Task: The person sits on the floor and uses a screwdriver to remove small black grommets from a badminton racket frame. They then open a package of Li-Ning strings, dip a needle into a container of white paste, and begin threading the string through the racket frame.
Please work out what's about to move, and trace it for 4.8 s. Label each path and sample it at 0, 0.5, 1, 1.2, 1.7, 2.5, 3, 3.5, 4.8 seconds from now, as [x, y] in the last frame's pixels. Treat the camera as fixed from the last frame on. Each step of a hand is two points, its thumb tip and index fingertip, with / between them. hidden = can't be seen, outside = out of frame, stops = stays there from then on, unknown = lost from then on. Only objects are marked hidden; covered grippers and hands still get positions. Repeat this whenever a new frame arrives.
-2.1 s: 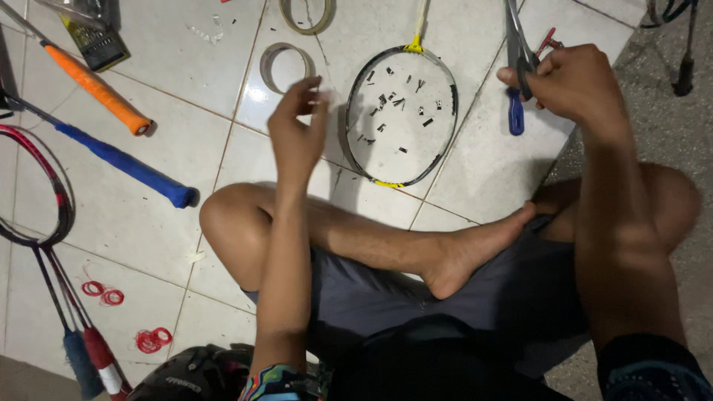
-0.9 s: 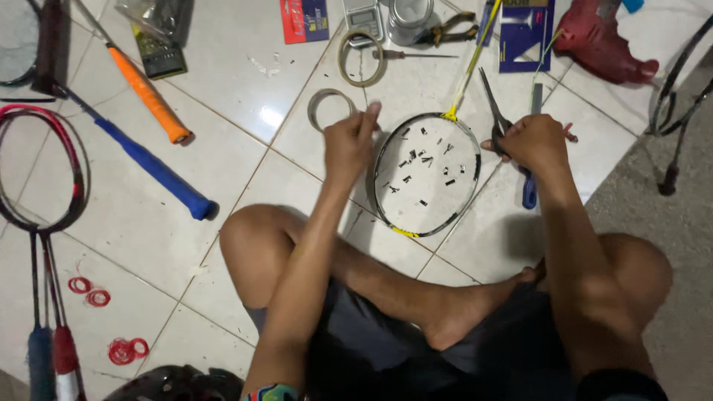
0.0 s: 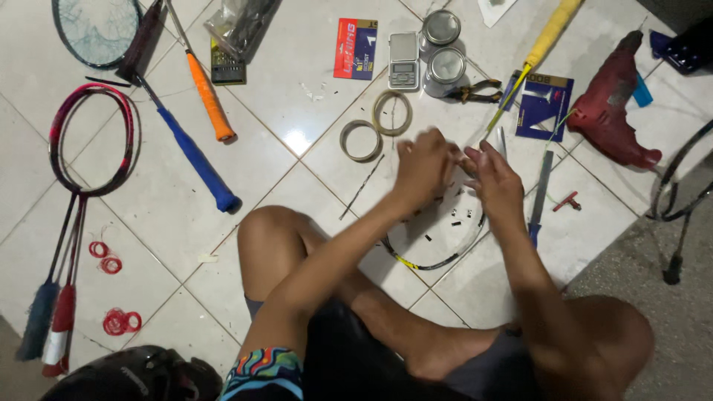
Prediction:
thin metal needle tool: [459, 162] [482, 159] [509, 155] [523, 181] [545, 227] [446, 242] [447, 235] [449, 234] [490, 234]
red and blue Li-Ning string package: [355, 49] [355, 49] [367, 56] [427, 113] [454, 220] [438, 206] [433, 211] [430, 213] [451, 214]
left hand: [453, 158]/[454, 153] [358, 70]/[329, 57] [377, 85]/[367, 85] [441, 157]/[430, 147] [433, 234]/[442, 223] [432, 227]/[436, 230] [422, 242]/[422, 230] [429, 245]/[431, 230] [441, 246]/[444, 226]
right hand: [483, 154]/[481, 143] [501, 158]/[485, 158] [506, 162]/[488, 156] [484, 185]/[486, 168] [520, 229]/[513, 234] [455, 249]/[453, 249] [461, 249]/[460, 250] [459, 247]/[459, 245] [476, 236]/[474, 251]

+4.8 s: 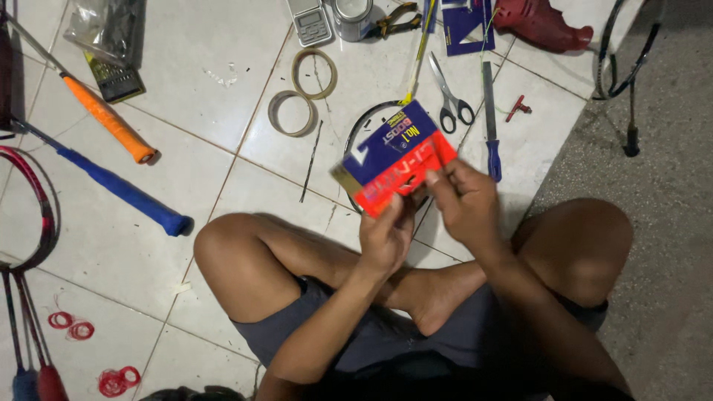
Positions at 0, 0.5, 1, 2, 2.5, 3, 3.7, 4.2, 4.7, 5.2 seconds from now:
thin metal needle tool: [442, 165] [458, 139] [401, 190] [396, 174] [408, 174] [429, 178] [404, 179] [400, 171] [402, 173] [392, 188]
red and blue Li-Ning string package: [396, 158] [408, 155] [392, 151] [386, 154] [395, 156] [395, 155] [388, 134] [392, 139] [393, 140] [370, 138]
left hand: [399, 194]/[396, 173] [387, 195]/[383, 156] [383, 193]/[373, 153] [383, 202]/[377, 162] [387, 200]/[379, 160] [375, 201]/[360, 154] [357, 173]/[365, 170] [367, 183]/[376, 175] [368, 187]/[378, 177] [355, 169]/[353, 165]
right hand: [431, 172]/[434, 188] [467, 152]/[471, 148] [404, 192]/[415, 196] [412, 184]/[413, 195] [425, 173]/[424, 200] [439, 181]/[440, 186] [409, 184]/[418, 190] [415, 180]/[422, 189] [415, 185]/[409, 206] [408, 187]/[400, 206]

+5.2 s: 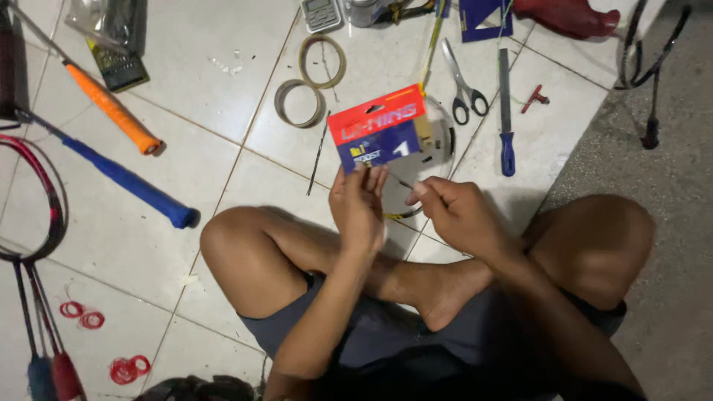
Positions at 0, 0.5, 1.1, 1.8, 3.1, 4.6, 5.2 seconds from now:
thin metal needle tool: [403, 184] [408, 174] [429, 168] [433, 143] [493, 28] [481, 84] [407, 148]
red and blue Li-Ning string package: [380, 130] [380, 134] [383, 133] [328, 106] [269, 83] stops
white card with gray paste: hidden hidden hidden hidden outside [411, 65] [397, 128]
left hand: [365, 163]/[363, 159] [356, 164]/[355, 155] [358, 164]/[357, 155] [307, 137]/[307, 127] outside [404, 115]/[368, 63] [389, 161]/[360, 113]
right hand: [420, 183]/[411, 202] [424, 181]/[422, 175] [438, 171]/[428, 162] [451, 156]/[444, 147] [489, 37]/[492, 22] [512, 110]/[497, 95] [451, 165]/[420, 162]

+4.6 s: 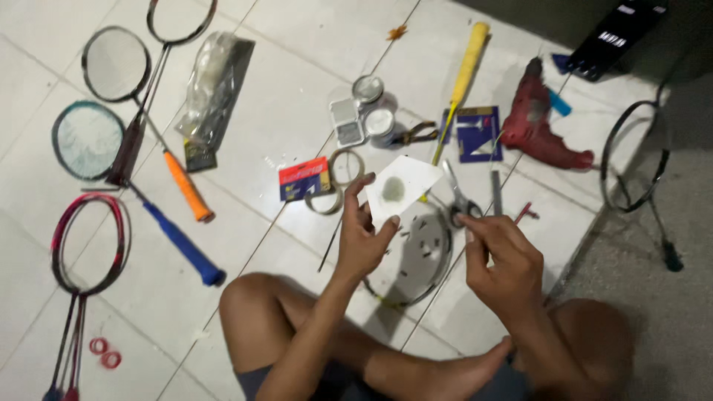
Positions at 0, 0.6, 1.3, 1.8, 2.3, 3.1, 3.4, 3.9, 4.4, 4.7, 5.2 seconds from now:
thin metal needle tool: [448, 208] [387, 249] [395, 244] [388, 253] [393, 247] [399, 242] [393, 245] [408, 253] [417, 254] [395, 253] [393, 257]
white card with gray paste: [400, 187] [381, 233] [374, 234] [372, 234] [378, 237] [375, 240] [371, 237] [372, 235] [354, 222] [365, 224] [384, 226]
left hand: [395, 221]/[371, 181] [379, 256]/[360, 216] [375, 257]/[355, 219] [375, 256]/[356, 217] [381, 264]/[363, 223] [380, 260]/[364, 222] [379, 258]/[361, 221] [377, 257]/[360, 224] [364, 246]/[340, 217] [375, 251]/[350, 214] [380, 256]/[379, 223]
right hand: [473, 230]/[459, 218] [421, 267]/[395, 262] [429, 265]/[404, 256] [420, 269]/[395, 262] [420, 260]/[398, 254] [420, 256]/[404, 248] [416, 257]/[398, 250] [428, 267]/[414, 261] [438, 266]/[429, 262] [409, 268]/[409, 265] [403, 263]/[400, 287]

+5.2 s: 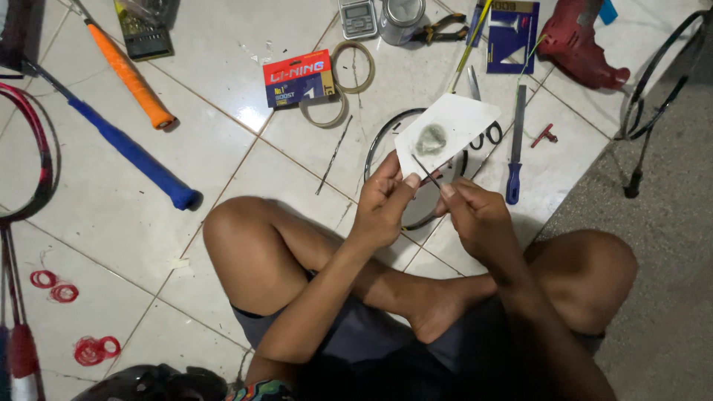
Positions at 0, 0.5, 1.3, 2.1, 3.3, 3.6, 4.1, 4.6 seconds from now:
thin metal needle tool: [429, 175] [432, 179] [470, 161] [440, 143] [425, 150] [423, 149] [417, 158] [466, 136]
red and blue Li-Ning string package: [299, 79] [299, 79] [299, 79] [310, 57] [410, 130] [407, 130] [406, 127] [311, 119]
white card with gray paste: [442, 134] [440, 133] [245, 16] [280, 8] stops
left hand: [416, 174]/[414, 133] [416, 175]/[416, 136] [242, 58]/[236, 31] [286, 79]/[289, 66] [370, 128]/[381, 108] [370, 128]/[383, 109] [372, 130]/[378, 106] [281, 114]/[290, 92]
right hand: [443, 182]/[436, 210] [452, 179]/[434, 208] [477, 144]/[456, 164] [453, 162]/[453, 149] [464, 173]/[439, 157] [462, 172]/[437, 159] [448, 167]/[431, 160] [489, 153]/[479, 144]

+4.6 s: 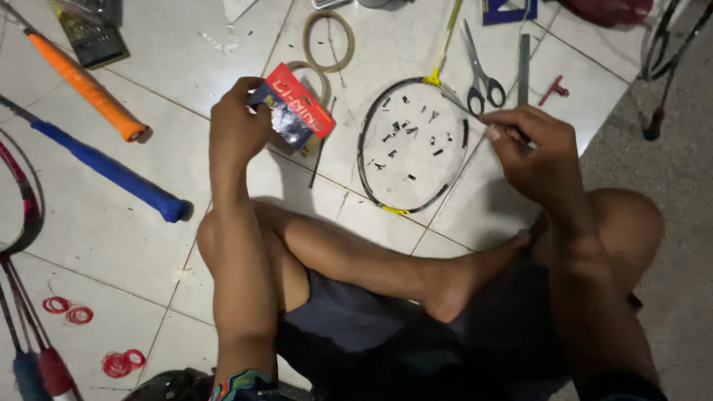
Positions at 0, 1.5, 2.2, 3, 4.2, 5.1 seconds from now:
thin metal needle tool: [466, 110] [500, 102] [446, 172] [404, 192] [399, 203] [408, 208]
unstrung badminton racket with yellow handle: [413, 145] [409, 143] [388, 94] [466, 108] [490, 166] [497, 175]
left hand: [257, 110]/[263, 82] [382, 200]/[368, 207] [345, 170]/[358, 182] [347, 259]/[363, 259] [395, 322]/[392, 285] [426, 332]/[399, 288]
right hand: [494, 127]/[481, 118] [525, 125]/[518, 112] [465, 184]/[457, 172] [437, 204]/[434, 201] [458, 269]/[453, 240] [460, 257]/[441, 213]

